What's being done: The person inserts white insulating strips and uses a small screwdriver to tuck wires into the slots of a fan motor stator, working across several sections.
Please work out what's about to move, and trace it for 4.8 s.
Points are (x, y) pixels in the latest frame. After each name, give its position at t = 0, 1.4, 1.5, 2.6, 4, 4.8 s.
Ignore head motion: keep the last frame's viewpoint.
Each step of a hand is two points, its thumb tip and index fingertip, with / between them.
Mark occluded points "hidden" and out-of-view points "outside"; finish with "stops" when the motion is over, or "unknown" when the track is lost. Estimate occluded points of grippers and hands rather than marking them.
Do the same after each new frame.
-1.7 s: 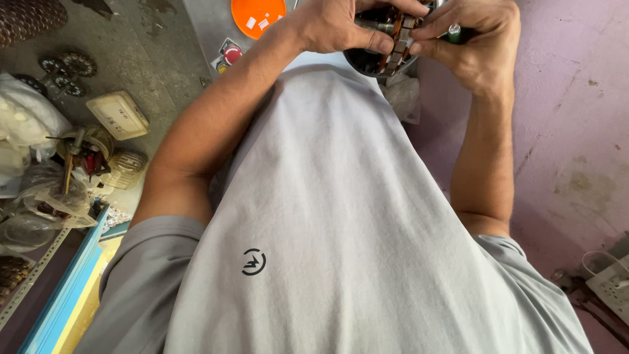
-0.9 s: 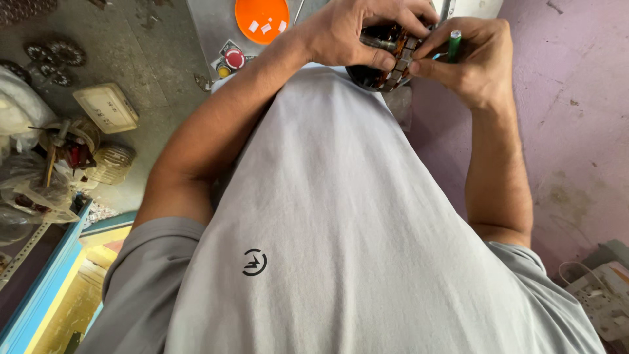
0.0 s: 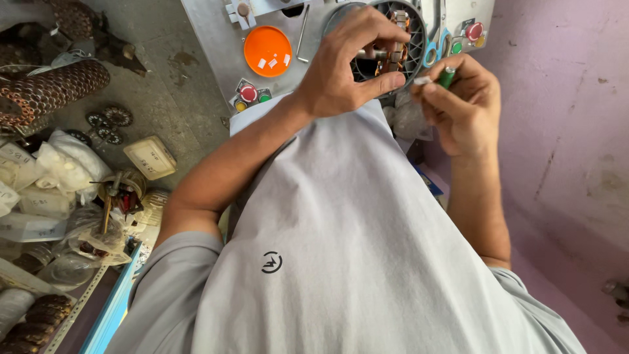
copper-wound fan stator with steel shaft: (396, 49) (410, 51) (410, 51) hidden (396, 69) (398, 65)
small green-handled screwdriver: (444, 80) (420, 109) (434, 104) (434, 89) (449, 59) (449, 58)
white insulating strip: (422, 81) (393, 109) (404, 92) (417, 62) hidden hidden
left hand: (399, 82)/(402, 40) (392, 96)/(393, 91) (396, 95)/(403, 85) unknown
right hand: (429, 80)/(436, 74) (403, 100)/(408, 98) (406, 93)/(415, 91) (416, 65)/(428, 66) (419, 65)/(420, 56) (411, 68)/(421, 64)

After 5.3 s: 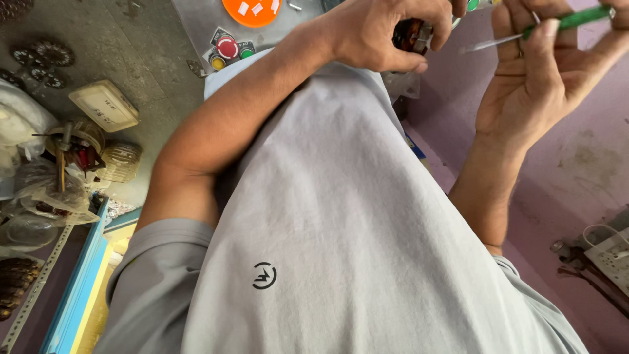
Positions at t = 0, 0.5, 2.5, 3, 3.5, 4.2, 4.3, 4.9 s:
copper-wound fan stator with steel shaft: (417, 33) (422, 31) hidden (442, 30) (440, 36) (447, 32) (447, 27) (440, 23)
small green-handled screwdriver: (536, 30) (466, 72) (489, 60) (480, 42) (515, 43) (489, 73) (488, 68) (498, 61)
right hand: (539, 24)/outside (453, 60)/(505, 69) (488, 30)/(486, 18) (440, 33)/(482, 16) (507, 33)/(550, 3) (471, 57)/(509, 78) (470, 51)/(507, 69) (454, 48)/(461, 58)

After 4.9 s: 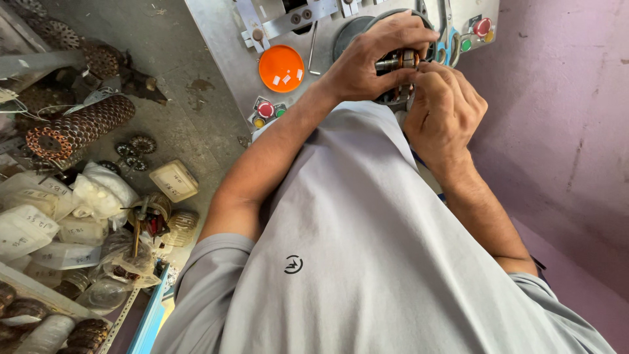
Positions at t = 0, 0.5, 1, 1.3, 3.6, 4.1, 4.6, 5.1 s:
copper-wound fan stator with steel shaft: (409, 61) (416, 60) (417, 69) (413, 70) (418, 62) (418, 62) (418, 62) (420, 74)
small green-handled screwdriver: (464, 80) (474, 77) (482, 61) (477, 49) (481, 95) (481, 86) (479, 84) (437, 111)
left hand: (418, 75)/(436, 34) (399, 68)/(431, 20) (412, 70)/(427, 34) (405, 73)/(421, 32) unknown
right hand: (422, 75)/(426, 81) (468, 64)/(490, 51) (473, 50)/(510, 43) (465, 38)/(492, 32) (459, 89)/(508, 83) (460, 79)/(505, 68) (450, 79)/(509, 69) (425, 99)/(451, 124)

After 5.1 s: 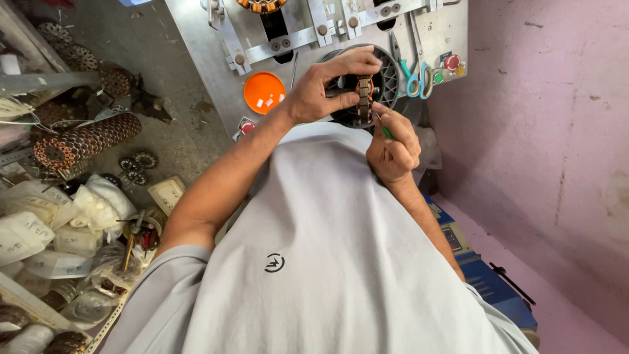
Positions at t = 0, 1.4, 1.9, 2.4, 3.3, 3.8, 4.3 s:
copper-wound fan stator with steel shaft: (365, 93) hidden (417, 101) (423, 96) (373, 86) stops
small green-handled screwdriver: (384, 128) (448, 107) (434, 104) (458, 105) (431, 107) (442, 101) (381, 132)
white insulating strip: (269, 101) (269, 101) (269, 101) (269, 101) (269, 101) (303, 102) (353, 104)
right hand: (375, 117)/(396, 140) (434, 98)/(478, 100) (428, 99)/(443, 108) (445, 95)/(472, 110) (437, 77)/(434, 79) (428, 85)/(424, 81) (354, 113)/(353, 111)

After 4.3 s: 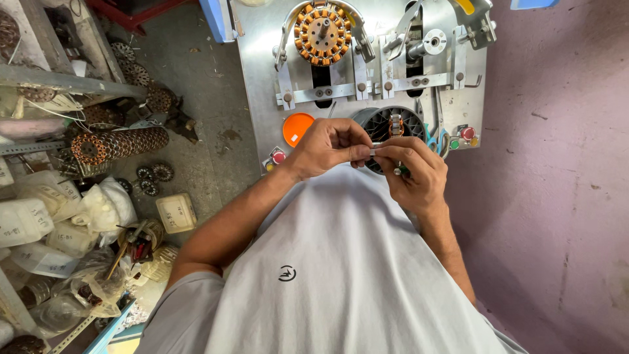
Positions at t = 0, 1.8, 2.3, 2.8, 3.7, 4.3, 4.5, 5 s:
copper-wound fan stator with steel shaft: (396, 132) (389, 139) (392, 145) (395, 150) (388, 145) (398, 148) stops
small green-handled screwdriver: (401, 171) (420, 165) (415, 160) (438, 143) (466, 135) (398, 154) stops
white insulating strip: (375, 147) (398, 142) (399, 140) hidden hidden hidden hidden hidden
left hand: (367, 151)/(369, 148) (381, 137)/(385, 130) unknown
right hand: (379, 152)/(380, 149) (398, 143)/(404, 141) (405, 146)/(402, 142) (407, 149)/(409, 146) (466, 128)/(502, 101) (392, 148)/(411, 145) (392, 145)/(404, 139) (390, 144)/(402, 134)

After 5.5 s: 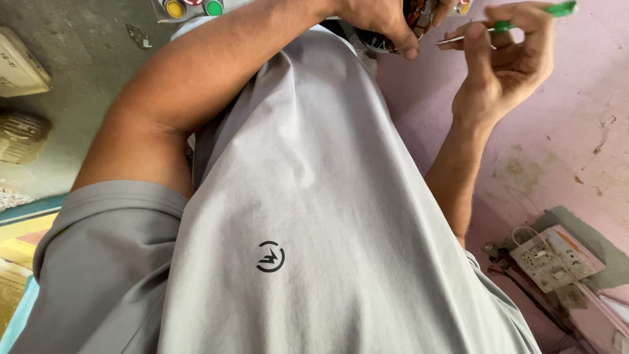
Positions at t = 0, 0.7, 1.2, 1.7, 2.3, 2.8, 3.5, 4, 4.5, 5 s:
copper-wound fan stator with steel shaft: (418, 15) (428, 17) (421, 14) (424, 10) (434, 10) (436, 5) outside outside (445, 4) (440, 19)
small green-handled screwdriver: (505, 27) (455, 51) (509, 57) (456, 21) (470, 14) (482, 3) (490, 7) (502, 59) (478, 73) (474, 65)
left hand: (413, 59)/(409, 36) (420, 64)/(431, 27) (416, 63)/(421, 32) (419, 51)/(406, 18) (416, 51)/(408, 16) (417, 47)/(416, 7) (411, 62)/outside (415, 58)/outside (418, 42)/outside (433, 18)/outside
right hand: (477, 23)/(506, 9) (445, 35)/(489, 49) (481, 34)/(554, 42) (438, 10)/(452, 9) (448, 10)/outside outside (464, 1)/outside (480, 45)/(563, 64) (458, 53)/(514, 88) (459, 53)/(489, 82)

